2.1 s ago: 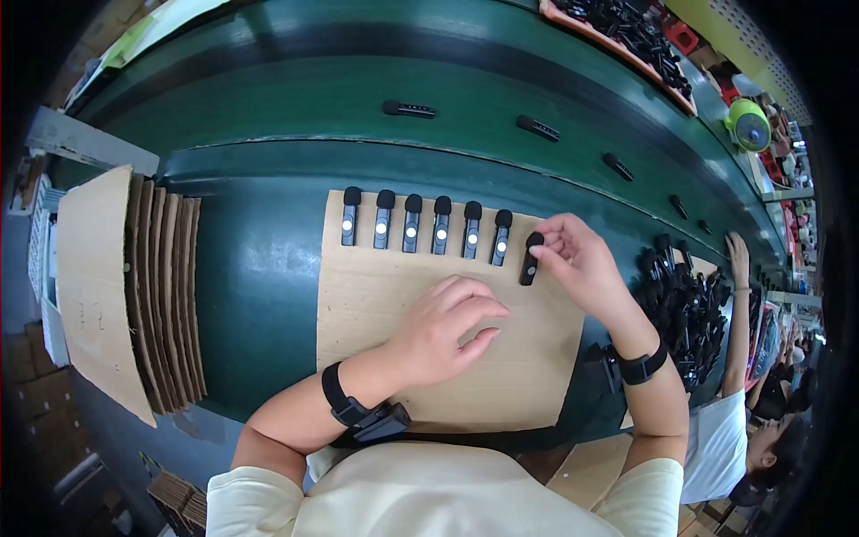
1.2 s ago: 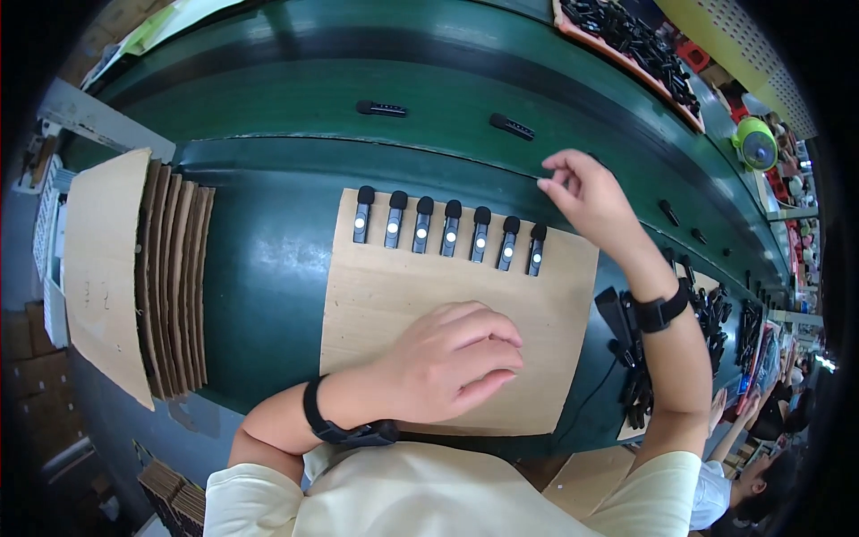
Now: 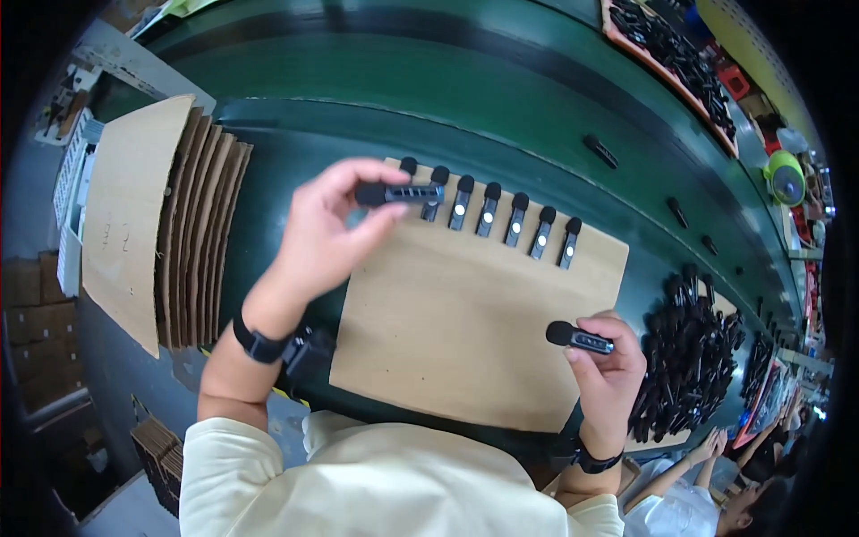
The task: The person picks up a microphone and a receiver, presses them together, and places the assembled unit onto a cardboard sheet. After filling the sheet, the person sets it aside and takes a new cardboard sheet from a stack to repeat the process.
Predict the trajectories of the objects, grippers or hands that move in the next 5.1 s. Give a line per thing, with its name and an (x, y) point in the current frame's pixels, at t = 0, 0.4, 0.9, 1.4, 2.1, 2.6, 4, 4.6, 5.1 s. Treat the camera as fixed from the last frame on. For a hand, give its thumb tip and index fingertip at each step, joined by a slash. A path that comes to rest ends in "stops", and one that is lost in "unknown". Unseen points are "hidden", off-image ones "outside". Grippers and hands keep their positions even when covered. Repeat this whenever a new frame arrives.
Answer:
black clip-on microphone: (580, 338) (554, 361) (552, 366) (557, 362) (532, 346) (587, 268) (588, 250) stops
black clip-on microphone: (400, 195) (458, 335) (466, 345) (476, 339) (501, 327) (491, 295) (607, 277) (608, 259) (607, 258)
black clip-on microphone: (678, 212) (678, 212) (678, 212) (678, 212) (678, 212) (678, 212) (678, 212) (678, 212) (525, 119)
left hand: (400, 209)/(399, 175) (451, 351)/(462, 317) (461, 365)/(467, 335) (467, 346)/(487, 329) (486, 335)/(503, 313) (485, 307)/(491, 285) (493, 326)/(502, 306) (493, 335)/(505, 316) (368, 107)/(372, 94)
right hand: (559, 354)/(580, 324) (528, 366)/(550, 340) (525, 374)/(546, 347) (547, 375)/(574, 348) (531, 353)/(543, 336) (588, 295)/(596, 286) (607, 306)/(613, 294) (609, 289)/(617, 277) (542, 139)/(546, 120)

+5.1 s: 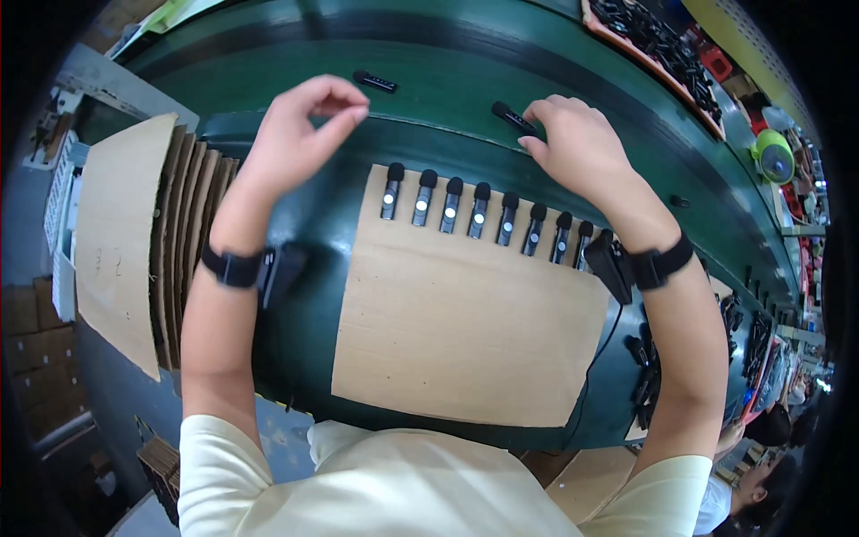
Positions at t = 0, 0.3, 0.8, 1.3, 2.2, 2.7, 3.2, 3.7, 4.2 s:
black clip-on microphone: (376, 82) (367, 83) (382, 137) (441, 329) (451, 335) (462, 345) (408, 305) (384, 269) (388, 247)
black clip-on microphone: (515, 119) (500, 113) (528, 266) (535, 354) (532, 351) (494, 345) (425, 312) (407, 276) (413, 259)
left hand: (357, 114)/(359, 101) (356, 77)/(357, 57) (386, 148)/(381, 129) (435, 345)/(440, 314) (447, 344)/(457, 320) (443, 346)/(459, 326) (395, 315)/(409, 292) (373, 301)/(380, 287) (376, 285)/(382, 264)
right hand: (532, 138)/(534, 118) (509, 123)/(517, 109) (534, 288)/(538, 258) (513, 358)/(533, 332) (517, 360)/(536, 340) (498, 355)/(507, 330) (443, 322)/(443, 296) (426, 307)/(418, 290) (425, 297)/(415, 273)

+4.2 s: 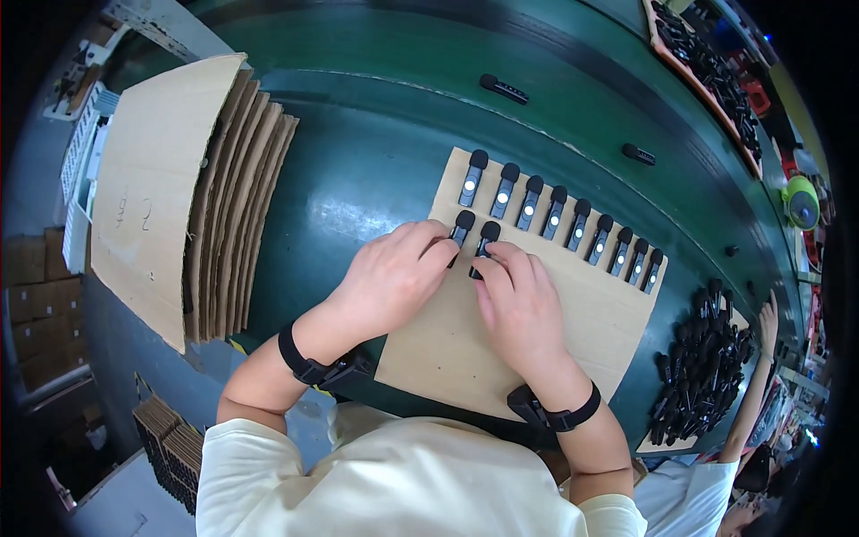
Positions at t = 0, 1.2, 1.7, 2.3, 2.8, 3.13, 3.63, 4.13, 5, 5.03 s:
black clip-on microphone: (505, 89) (447, 75) (477, 147) (508, 341) (513, 350) (516, 343) (530, 341) (521, 304) (508, 257) (509, 257)
black clip-on microphone: (639, 154) (599, 133) (649, 217) (603, 369) (601, 371) (599, 364) (588, 355) (558, 307) (533, 265) (534, 265)
left hand: (437, 271)/(450, 251) (439, 80)/(438, 65) (471, 165)/(468, 130) (496, 356)/(502, 323) (500, 366)/(506, 335) (507, 358)/(520, 330) (508, 346)/(527, 327) (502, 313)/(521, 295) (492, 295)/(506, 283) (493, 295)/(506, 282)
right hand: (484, 289)/(482, 265) (605, 155)/(607, 131) (620, 238)/(622, 206) (559, 368)/(580, 344) (557, 369)/(577, 348) (566, 370)/(585, 353) (567, 362)/(581, 343) (548, 318)/(559, 298) (525, 306)/(525, 289) (525, 304)/(525, 288)

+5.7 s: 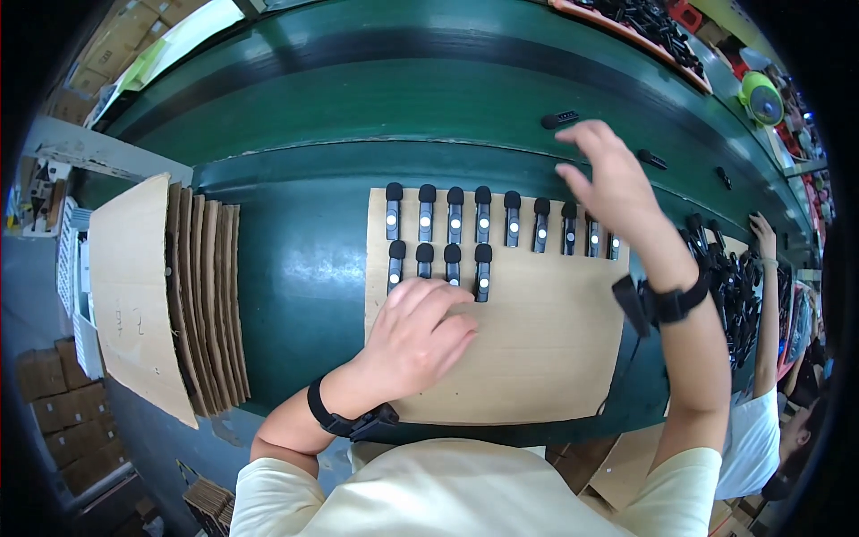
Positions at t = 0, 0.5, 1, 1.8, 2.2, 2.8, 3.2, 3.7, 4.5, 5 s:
black clip-on microphone: (560, 119) (520, 144) (468, 317) (488, 326) (487, 349) (489, 363) (491, 367) (495, 360) (499, 349) (530, 338)
black clip-on microphone: (652, 158) (652, 158) (634, 215) (576, 331) (569, 347) (570, 363) (570, 365) (569, 366) (557, 347) (551, 336)
left hand: (465, 334)/(469, 325) (459, 321)/(461, 300) (466, 328)/(466, 304) (484, 339)/(478, 310) (478, 356)/(483, 332) (479, 367)/(483, 344) (478, 372)/(489, 351) (481, 366)/(492, 345) (477, 350)/(493, 330) (508, 344)/(525, 327)
right hand: (570, 171)/(565, 140) (552, 160)/(543, 142) (603, 175)/(601, 151) (573, 337)/(571, 305) (556, 357)/(563, 325) (546, 370)/(559, 345) (547, 372)/(560, 349) (555, 368)/(566, 347) (558, 360)/(560, 335) (550, 341)/(556, 321)

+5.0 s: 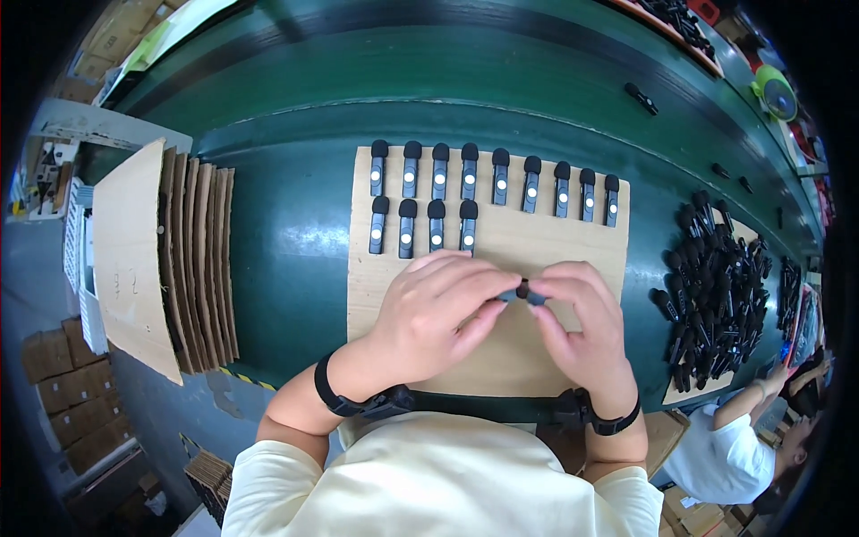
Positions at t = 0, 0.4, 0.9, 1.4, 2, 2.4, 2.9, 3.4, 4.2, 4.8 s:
black clip-on microphone: (507, 294) (504, 233) stops
black clip-on microphone: (530, 293) (536, 247) (524, 241) stops
black clip-on microphone: (642, 98) (642, 98) (642, 98) (642, 98) (585, 76) (528, 257) (481, 270) (477, 288) (495, 317) (496, 322)
black clip-on microphone: (721, 170) (721, 170) (721, 170) (721, 170) (721, 170) (721, 170) (676, 145) (594, 280) (577, 321) (574, 326)
left hand: (490, 305)/(507, 286) (498, 283)/(512, 269) (493, 286)/(505, 267) (496, 288)/(508, 283) (491, 286)/(497, 266) (499, 284)/(495, 249) (475, 296)/(470, 264) (477, 306)/(479, 275) (473, 332)/(481, 299) (475, 336)/(485, 307)
right hand: (537, 306)/(540, 281) (547, 279)/(549, 261) (534, 281)/(525, 265) (579, 235)/(580, 205) (597, 92)/(599, 80) (559, 256)/(546, 227) (678, 154)/(676, 134) (604, 288)/(593, 264) (547, 338)/(566, 309) (546, 341)/(566, 315)

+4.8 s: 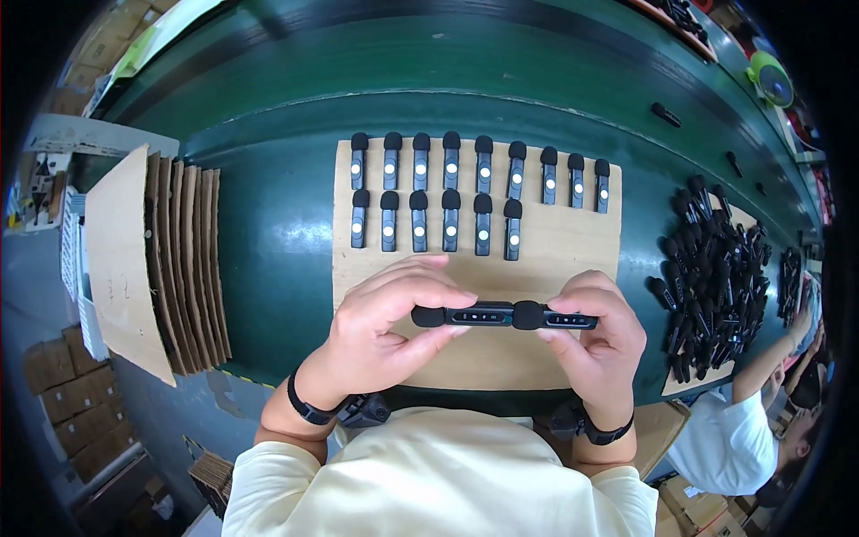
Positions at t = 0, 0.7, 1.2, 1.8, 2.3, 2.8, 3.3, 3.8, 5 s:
black clip-on microphone: (463, 315) (474, 299) (505, 310) (560, 251) (550, 244) (550, 216) (547, 230) stops
black clip-on microphone: (554, 318) (558, 315) (529, 312) (585, 251) (573, 252) (574, 232) stops
black clip-on microphone: (667, 115) (667, 115) (667, 115) (667, 115) (667, 115) (667, 115) (667, 115) (545, 59) (512, 358)
left hand: (459, 329)/(467, 299) (464, 309)/(480, 288) (489, 317)/(504, 294) (541, 289)/(557, 272) (539, 303)/(546, 287) (545, 275)/(555, 256) (555, 318)/(559, 306) (556, 314)/(563, 306) (511, 340)/(526, 309)
right hand: (534, 333)/(554, 305) (555, 333)/(574, 313) (519, 325)/(532, 299) (588, 277)/(598, 260) (578, 289)/(581, 280) (578, 271)/(579, 260) (596, 152)/(593, 120) (570, 89)/(568, 73) (534, 340)/(547, 313)

